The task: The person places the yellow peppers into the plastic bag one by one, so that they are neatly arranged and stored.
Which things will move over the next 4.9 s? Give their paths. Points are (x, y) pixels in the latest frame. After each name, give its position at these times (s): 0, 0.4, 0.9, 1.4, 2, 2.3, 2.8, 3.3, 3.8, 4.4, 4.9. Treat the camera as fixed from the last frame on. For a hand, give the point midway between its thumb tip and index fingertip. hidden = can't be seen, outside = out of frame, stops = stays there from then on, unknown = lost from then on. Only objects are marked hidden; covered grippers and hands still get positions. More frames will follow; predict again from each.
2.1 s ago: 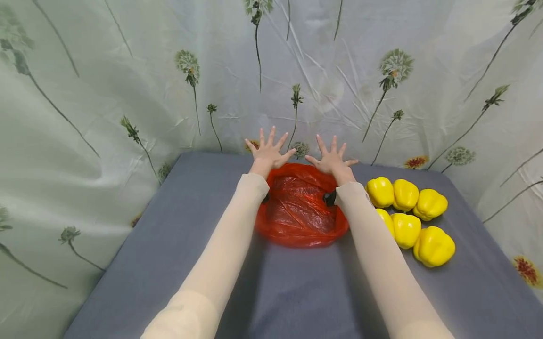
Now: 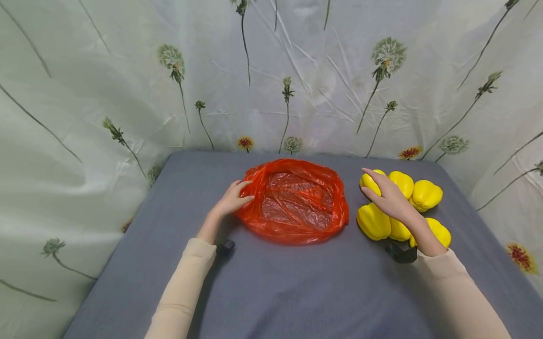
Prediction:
yellow bell pepper: (373, 221) (373, 221) (373, 221) (373, 221) (370, 217) (365, 211) (346, 198) (322, 188) (306, 182) (286, 179) (279, 180)
left hand: (249, 189) (249, 192) (249, 193) (249, 194) (249, 195) (249, 196) stops
right hand: (362, 179) (376, 195) (375, 212) (373, 222) (369, 219) (364, 212) (347, 199) (323, 190) (305, 182) (284, 178) (275, 179)

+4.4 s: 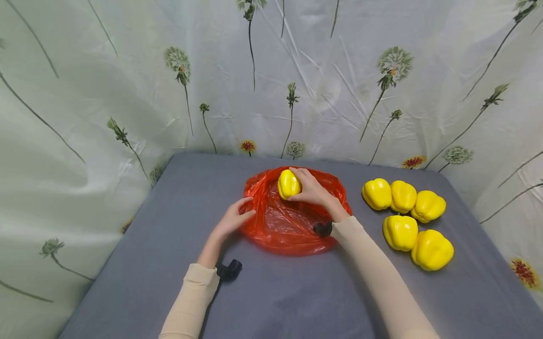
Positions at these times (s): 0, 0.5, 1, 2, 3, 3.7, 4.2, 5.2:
yellow bell pepper: (289, 185) (282, 185) stops
right hand: (287, 184) (277, 184) (275, 184) (290, 190) (331, 197) (375, 204) (393, 211) (402, 226)

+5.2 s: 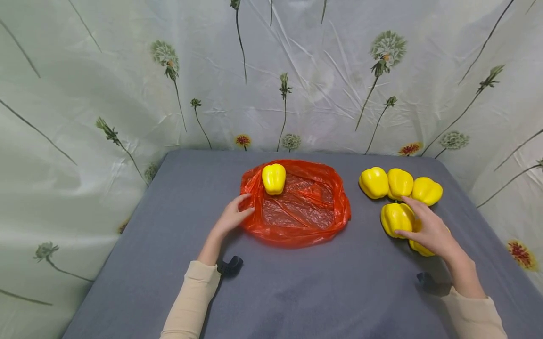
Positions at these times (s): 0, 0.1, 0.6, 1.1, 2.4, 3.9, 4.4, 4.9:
yellow bell pepper: (397, 220) (397, 221) (396, 218) (394, 216) (356, 202) (301, 205) (288, 207) (280, 209)
right hand: (398, 215) (397, 217) (397, 219) (395, 218) (358, 205) (297, 207) (285, 209) (276, 211)

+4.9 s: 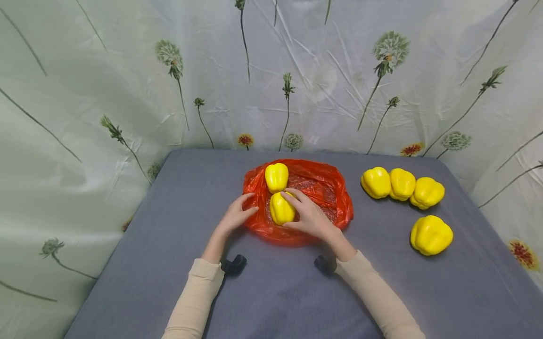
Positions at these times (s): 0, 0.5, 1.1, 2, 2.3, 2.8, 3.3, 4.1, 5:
right hand: (279, 210) (274, 211) (272, 212) (283, 209) (296, 205) (323, 203) (361, 202) (418, 205) (443, 219)

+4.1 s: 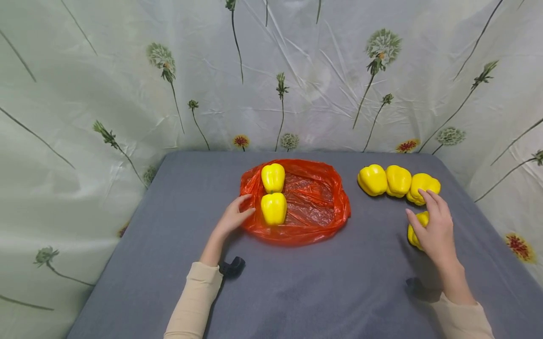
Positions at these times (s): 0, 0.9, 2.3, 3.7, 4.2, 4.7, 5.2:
yellow bell pepper: (426, 231) (426, 230) (407, 213) (344, 185) (328, 181) (314, 180) (302, 179)
right hand: (414, 201) (440, 215) (411, 206) (346, 179) (329, 175) (313, 174) (302, 172)

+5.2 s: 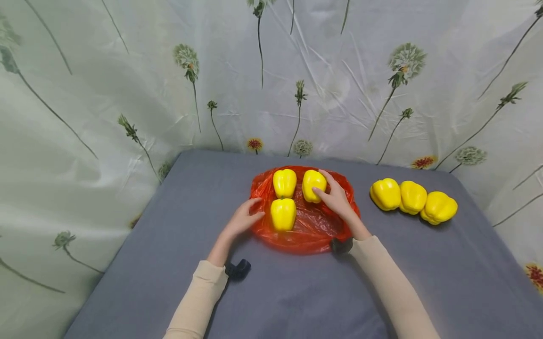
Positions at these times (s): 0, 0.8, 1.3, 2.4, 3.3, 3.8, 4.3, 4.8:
right hand: (314, 179) (309, 183) (310, 183) (333, 182) (382, 176) (397, 178) (394, 181) (390, 185)

